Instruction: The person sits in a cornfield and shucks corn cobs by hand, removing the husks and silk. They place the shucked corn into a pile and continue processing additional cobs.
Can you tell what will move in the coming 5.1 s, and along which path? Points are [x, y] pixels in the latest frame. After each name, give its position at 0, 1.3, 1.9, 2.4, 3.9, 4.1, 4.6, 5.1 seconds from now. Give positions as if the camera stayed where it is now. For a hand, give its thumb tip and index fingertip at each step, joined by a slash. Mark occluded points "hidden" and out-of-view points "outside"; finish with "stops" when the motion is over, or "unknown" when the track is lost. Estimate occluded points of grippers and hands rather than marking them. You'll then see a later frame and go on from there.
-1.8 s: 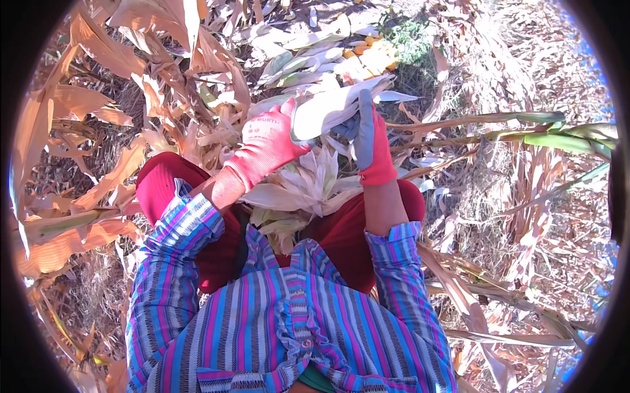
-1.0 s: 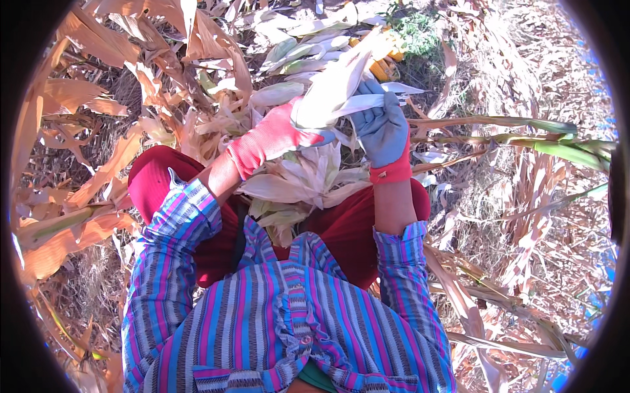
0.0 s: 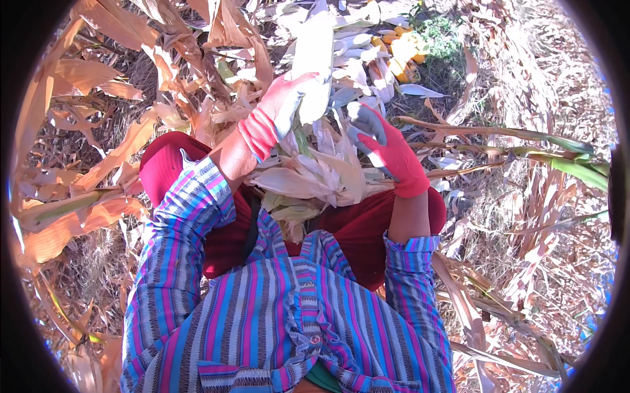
ear of corn: [315, 71] [364, 89] [381, 149] [391, 145] [372, 121] [371, 121] [333, 96] [306, 90]
left hand: [315, 76]/[321, 79] [343, 128]/[340, 101] [352, 173]/[360, 158] [361, 164]/[364, 140] [347, 160]/[341, 114] [348, 158]/[347, 124] [318, 86]/[346, 102] [303, 69]/[320, 74]
right hand: [366, 124]/[361, 114] [446, 106]/[438, 98] [437, 103]/[407, 95] [453, 113]/[420, 99] [425, 108]/[414, 101] [425, 106]/[414, 103] [442, 121]/[433, 135] [437, 104]/[416, 89]

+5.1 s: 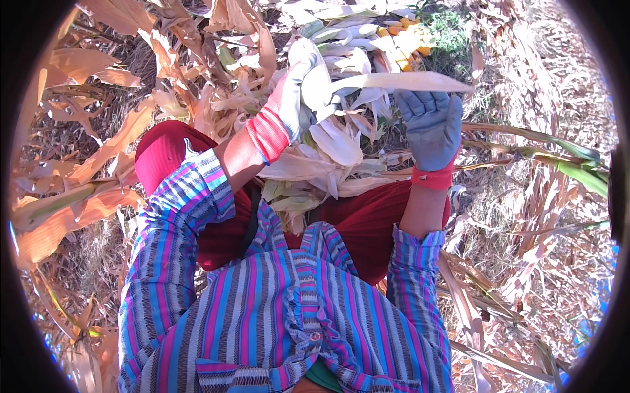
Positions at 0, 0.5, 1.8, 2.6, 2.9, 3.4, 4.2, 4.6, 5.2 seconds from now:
ear of corn: [311, 77] [318, 80] [355, 112] [376, 97] [371, 91] [376, 98] [351, 91] [313, 81] [319, 86]
pale corn husk leaf: hidden hidden hidden hidden hidden hidden [385, 107] [387, 127] [399, 78]
left hand: [309, 55]/[327, 60] [324, 84]/[336, 87] [353, 101]/[364, 124] [363, 134]/[364, 117] [356, 132]/[346, 103] [352, 134]/[349, 97] [342, 93]/[359, 106] [317, 66]/[326, 71] [339, 89]/[350, 89]
right hand: [448, 97]/[427, 80] [342, 105]/[354, 84] [380, 92]/[364, 80] [397, 92]/[385, 82] [414, 85]/[397, 81] [422, 92]/[408, 87] [417, 97]/[391, 84] [445, 108]/[431, 122] [327, 124]/[341, 90]

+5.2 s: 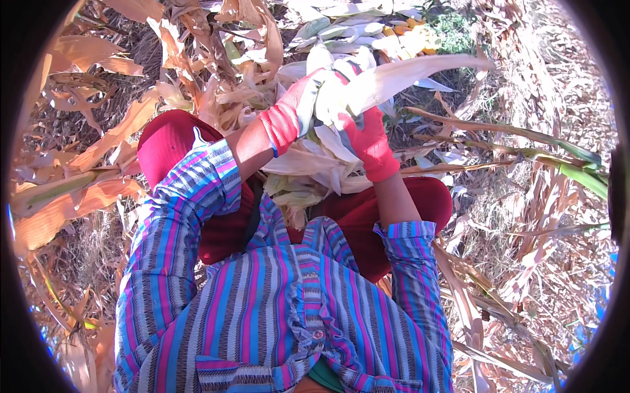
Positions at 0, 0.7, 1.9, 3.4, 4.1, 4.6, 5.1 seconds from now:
ear of corn: [324, 81] [325, 63] [370, 83] [323, 76] [353, 88] [367, 106] [363, 120]
pale corn husk leaf: [404, 75] [418, 64] hidden hidden hidden hidden hidden
left hand: [344, 84]/[355, 84] [320, 50]/[337, 56] [360, 126]/[351, 103] [327, 70]/[337, 74] [342, 79]/[368, 111] [361, 136]/[347, 105] [360, 127]/[369, 137]
right hand: [331, 119]/[345, 86] [387, 89]/[368, 91] [361, 96]/[365, 85] [347, 115]/[342, 92] [401, 90]/[350, 97] [402, 89]/[380, 78] [396, 91]/[380, 81]

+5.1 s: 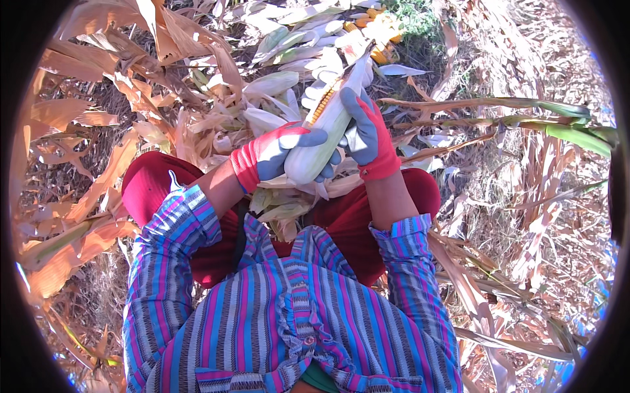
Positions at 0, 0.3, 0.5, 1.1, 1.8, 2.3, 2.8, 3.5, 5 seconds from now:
ear of corn: [325, 126] [321, 122] [323, 125] [333, 106] [346, 111] [354, 118] [323, 96] [307, 115] [406, 97]
left hand: [321, 134]/[336, 141] [321, 128]/[328, 130] [316, 125]/[340, 139] [326, 142]/[318, 116] [333, 158]/[323, 126] [332, 154]/[321, 117] [305, 107]/[304, 104] [311, 95]/[301, 79] [253, 67]/[260, 68]
right hand: [351, 90]/[336, 83] [333, 97]/[330, 89] [356, 88]/[346, 86] [340, 98]/[337, 88] [401, 81]/[347, 71] [401, 92]/[349, 72] [350, 89]/[318, 79] [295, 142]/[298, 119] [430, 90]/[410, 80]

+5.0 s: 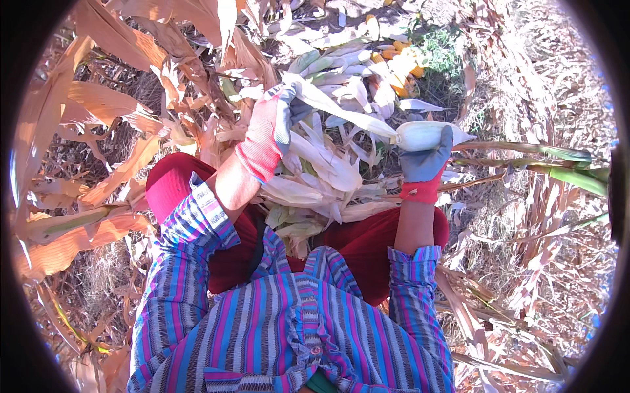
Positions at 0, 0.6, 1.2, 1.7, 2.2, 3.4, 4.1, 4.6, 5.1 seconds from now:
ear of corn: [427, 136] [352, 110] [327, 90] [359, 113] [353, 130] [354, 131] [370, 135] [363, 127] [359, 128]
left hand: [291, 88]/[297, 90] [349, 154]/[339, 121] [335, 134]/[324, 101] [342, 156]/[341, 111] [327, 152]/[342, 150] [346, 148]/[352, 139] [350, 171]/[345, 122] [348, 170]/[347, 127] [332, 165]/[333, 116]
right hand: [449, 130]/[431, 119] [364, 130]/[356, 121] [319, 158]/[324, 128] [311, 180]/[313, 172] [313, 208]/[307, 188] [403, 129]/[373, 122] [418, 118]/[390, 110] [401, 109]/[393, 99] [403, 113]/[395, 108]

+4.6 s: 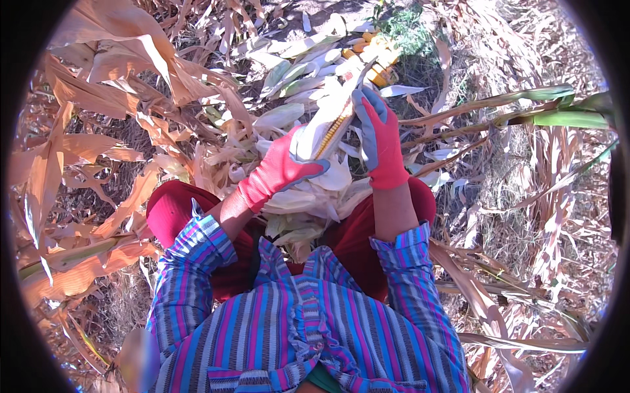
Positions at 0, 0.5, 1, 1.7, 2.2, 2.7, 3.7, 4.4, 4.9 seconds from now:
ear of corn: [330, 123] [327, 125] [321, 110] [281, 110] [257, 97] [295, 104] [289, 118] [286, 128] [290, 130]
left hand: [324, 167]/[317, 127] [310, 166]/[301, 120] [324, 159]/[322, 128] [280, 105]/[290, 108] [268, 106]/[261, 94] [299, 106]/[300, 93] [258, 65]/[290, 76] [257, 65]/[293, 77] [252, 68]/[271, 78]
right hand: [361, 96]/[354, 89] [366, 100]/[358, 97] [372, 103]/[357, 95] [311, 156]/[305, 176] [325, 130]/[321, 115] [293, 156]/[292, 137] [284, 170]/[306, 128] [296, 180]/[285, 162] [296, 174]/[300, 133]

